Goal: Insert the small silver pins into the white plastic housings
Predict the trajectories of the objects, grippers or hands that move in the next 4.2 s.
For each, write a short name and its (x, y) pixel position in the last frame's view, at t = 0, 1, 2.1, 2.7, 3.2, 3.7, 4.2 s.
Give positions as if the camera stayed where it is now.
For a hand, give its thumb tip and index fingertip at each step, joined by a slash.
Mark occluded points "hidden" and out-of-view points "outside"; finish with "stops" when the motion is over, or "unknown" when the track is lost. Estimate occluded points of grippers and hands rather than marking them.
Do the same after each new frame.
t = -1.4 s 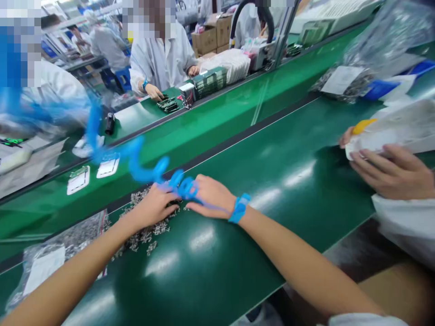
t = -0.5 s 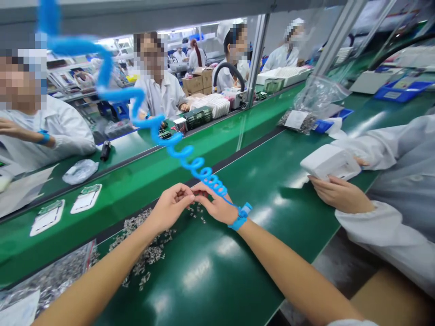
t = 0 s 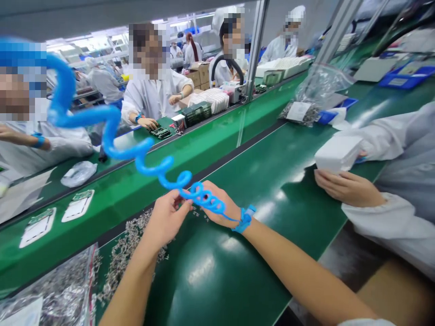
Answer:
left hand: (194, 200)/(193, 200) (202, 197)/(199, 195) (193, 195)/(195, 200) (193, 195)/(194, 199) (189, 196)/(193, 201) (190, 225)/(189, 227) (166, 223)/(166, 229)
right hand: (201, 197)/(197, 201) (201, 192)/(202, 191) (201, 197)/(199, 196) (196, 197)/(201, 194) (200, 195)/(201, 192) (213, 195)/(210, 195) (192, 225)/(193, 224)

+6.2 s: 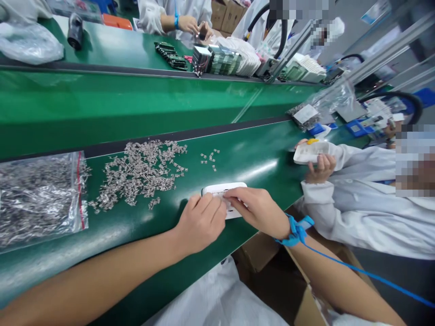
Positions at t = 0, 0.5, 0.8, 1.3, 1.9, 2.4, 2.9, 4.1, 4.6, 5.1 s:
white plastic housing: (225, 198) (218, 200) (224, 203) (221, 200) (220, 197) (220, 197) (214, 196) (228, 206) outside hidden
left hand: (223, 213)/(224, 206) (232, 229)/(225, 210) (231, 228)/(226, 210) (227, 224)/(227, 211) (228, 221)/(226, 217) (228, 222)/(227, 213) (226, 221)/(226, 216) (230, 237)/(224, 225) outside unknown
right hand: (231, 198)/(224, 201) (224, 192)/(224, 197) (223, 192)/(225, 190) (231, 203)/(223, 199) (231, 202)/(222, 198) (231, 193)/(226, 194) (226, 193)/(224, 192) (248, 191)/(247, 193) unknown

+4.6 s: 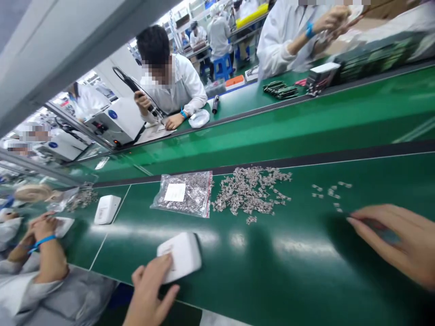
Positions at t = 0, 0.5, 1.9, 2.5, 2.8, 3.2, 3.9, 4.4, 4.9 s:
white plastic housing: (179, 256) (143, 225) hidden hidden hidden hidden hidden hidden hidden
white plastic housing: hidden hidden (413, 274) (419, 269) (413, 279) (394, 280) (401, 280) (400, 274) (399, 276)

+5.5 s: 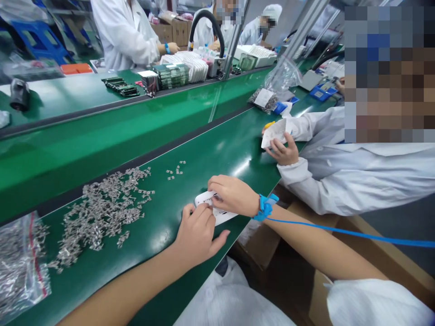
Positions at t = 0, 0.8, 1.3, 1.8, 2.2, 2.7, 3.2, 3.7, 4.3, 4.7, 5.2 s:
white plastic housing: (216, 206) (206, 227) hidden hidden hidden hidden hidden hidden hidden hidden hidden
white plastic housing: (275, 135) (275, 135) (275, 135) (275, 135) (275, 135) (275, 135) (275, 135) (275, 135) (275, 135) (249, 165) (215, 189)
left hand: (226, 228)/(216, 222) (205, 256)/(204, 246) unknown
right hand: (214, 195)/(211, 195) outside/(313, 102) (180, 166)/(182, 165) (188, 146)/(184, 144) (196, 158)/(195, 159) (198, 162)/(196, 164) (183, 179)/(180, 183) (187, 168)/(187, 170) (191, 167)/(189, 168) (258, 170)/(255, 171) (222, 178)/(221, 181)

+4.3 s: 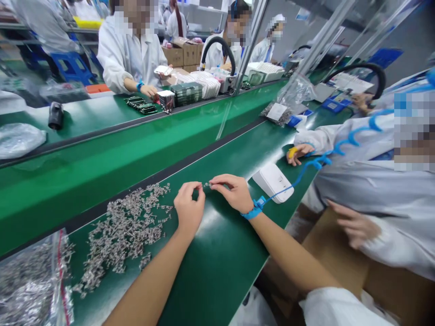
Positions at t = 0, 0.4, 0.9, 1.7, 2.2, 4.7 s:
white plastic housing: (274, 183) (272, 182) (240, 212) (237, 219) (238, 218) outside
left hand: (200, 188)/(203, 187) (203, 194)/(208, 191) (253, 243)/(245, 218) (252, 242)/(243, 224) (254, 241)/(246, 224) (177, 243)/(173, 233)
right hand: (213, 184)/(211, 185) (283, 188)/(279, 188) (245, 196)/(244, 200) (240, 207)/(236, 204) (244, 210)/(234, 206) (210, 177)/(207, 177)

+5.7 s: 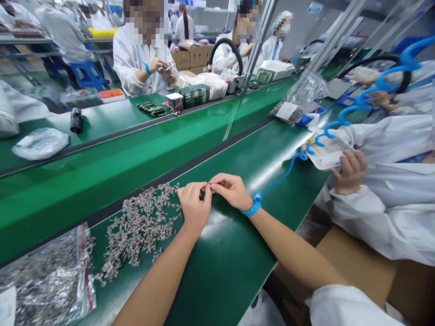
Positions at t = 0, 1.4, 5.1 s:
left hand: (207, 186)/(207, 189) (207, 183)/(204, 180) (210, 193)/(214, 194)

